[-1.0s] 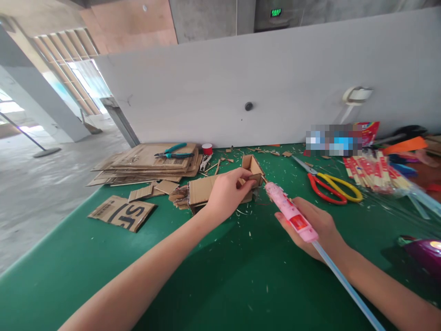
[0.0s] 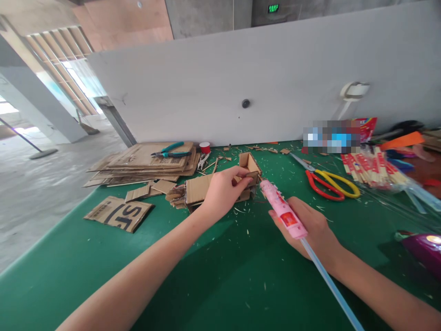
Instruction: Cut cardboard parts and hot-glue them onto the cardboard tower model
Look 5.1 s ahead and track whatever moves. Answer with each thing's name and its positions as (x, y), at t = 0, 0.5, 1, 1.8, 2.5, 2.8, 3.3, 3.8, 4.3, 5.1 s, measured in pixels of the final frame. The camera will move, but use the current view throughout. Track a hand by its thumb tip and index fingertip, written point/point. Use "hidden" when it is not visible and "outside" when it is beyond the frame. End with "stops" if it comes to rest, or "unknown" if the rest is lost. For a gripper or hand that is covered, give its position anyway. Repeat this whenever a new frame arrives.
pink hot glue gun: (283, 209) (283, 210) (283, 212) (282, 211) (278, 214) (277, 214) (273, 221) (270, 218) (270, 218) (275, 218)
right hand: (280, 216)/(289, 223) (280, 218)/(289, 224) (282, 220)/(290, 226) (281, 219)/(286, 223) (281, 221)/(285, 229) (282, 222)/(285, 230) (281, 227)/(284, 232) (277, 224)/(280, 228) (277, 224)/(281, 228) (286, 224)/(288, 230)

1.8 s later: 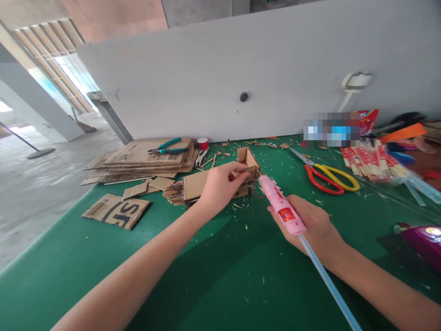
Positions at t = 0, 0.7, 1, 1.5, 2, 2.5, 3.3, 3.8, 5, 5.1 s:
pink hot glue gun: (281, 205) (277, 209) (275, 209) (272, 216) (269, 213) (269, 213) (274, 212) (278, 213) (359, 221) (360, 219)
cardboard tower model: (209, 183) (209, 183) (209, 183) (209, 183) (209, 183) (209, 183) (209, 183) (209, 183) (216, 172) (215, 171)
left hand: (246, 174)/(248, 172) (247, 174)/(248, 172) (247, 174)/(248, 172) (248, 175)/(247, 175) (249, 175)/(246, 177) (250, 174)/(247, 176) (249, 174)/(247, 175) (248, 174)/(247, 174) (203, 175)/(223, 158) (201, 170)/(225, 157)
right hand: (280, 214)/(284, 217) (279, 216)/(283, 223) (281, 216)/(284, 225) (279, 222)/(282, 227) (275, 219)/(278, 222) (275, 219)/(280, 222) (285, 218)/(286, 225) (287, 216)/(290, 225) (309, 216)/(307, 219) (309, 216)/(307, 219)

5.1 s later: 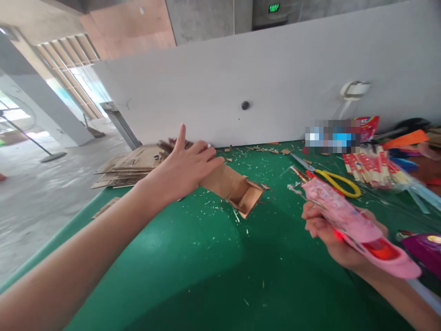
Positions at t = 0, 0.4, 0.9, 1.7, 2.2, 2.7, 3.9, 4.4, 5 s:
pink hot glue gun: (353, 225) (281, 223) (268, 199) (242, 199) (242, 200) (247, 206) (249, 203) (242, 199) (244, 199)
cardboard tower model: (217, 177) (226, 172) (228, 169) stops
left hand: (204, 176)/(225, 164) (230, 188)/(263, 183) (220, 190)/(254, 184) (230, 181)/(219, 148) (230, 182)/(222, 157) (227, 189)/(224, 158) (221, 205)/(227, 176) (223, 205)/(228, 179) (223, 205)/(227, 181)
right hand: (305, 222)/(304, 224) (272, 232)/(283, 241) (258, 207)/(261, 220) (237, 206)/(239, 220) (238, 209)/(244, 223) (243, 215)/(251, 232) (243, 212)/(254, 231) (237, 207)/(245, 225) (238, 206)/(243, 226)

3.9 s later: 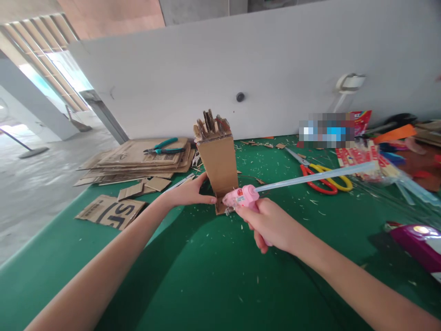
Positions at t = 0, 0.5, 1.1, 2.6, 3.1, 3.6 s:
pink hot glue gun: (243, 199) (236, 195) (239, 195) (239, 197) (240, 203) (238, 232)
right hand: (237, 208)/(249, 227) (231, 203)/(239, 222) (232, 202)/(238, 223) (234, 206)/(244, 223) (238, 215)/(248, 231) (243, 238)/(252, 242)

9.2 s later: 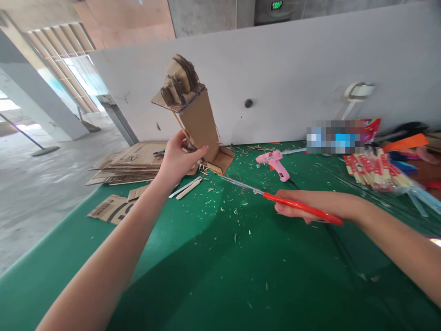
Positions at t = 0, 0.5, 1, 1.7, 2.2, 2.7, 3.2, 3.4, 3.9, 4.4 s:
cardboard tower model: (197, 120) (202, 119) (204, 121) (207, 123) (208, 122) (209, 124) stops
left hand: (208, 149)/(203, 134) (212, 150)/(208, 136) (215, 151)/(210, 138) (216, 153)/(213, 139) stops
right hand: (274, 212)/(285, 215) (271, 211)/(281, 211) (271, 209)/(278, 212) (269, 205)/(276, 210) (268, 209)/(279, 210) (269, 210)/(279, 212) (269, 214)/(289, 211) (269, 216)/(290, 211) (268, 214)/(284, 212) (267, 216)/(283, 214)

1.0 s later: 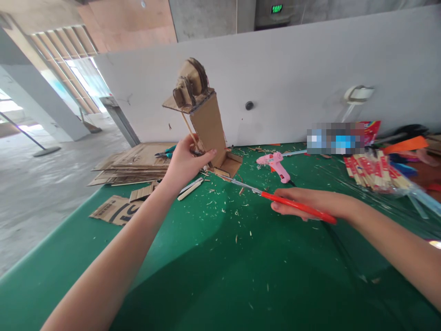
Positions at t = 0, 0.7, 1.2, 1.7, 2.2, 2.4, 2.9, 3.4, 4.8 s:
scissors with red and yellow handles: (279, 200) (278, 200) (278, 201) (280, 202) (279, 203) (279, 203) (277, 205) (278, 206) (277, 211)
right hand: (272, 209)/(279, 212) (270, 206)/(277, 211) (269, 210)/(280, 211) (270, 211)/(280, 213) (270, 215)/(290, 212) (270, 217)/(291, 211) (269, 215)/(285, 213) (268, 216)/(284, 215) (264, 218)/(287, 222)

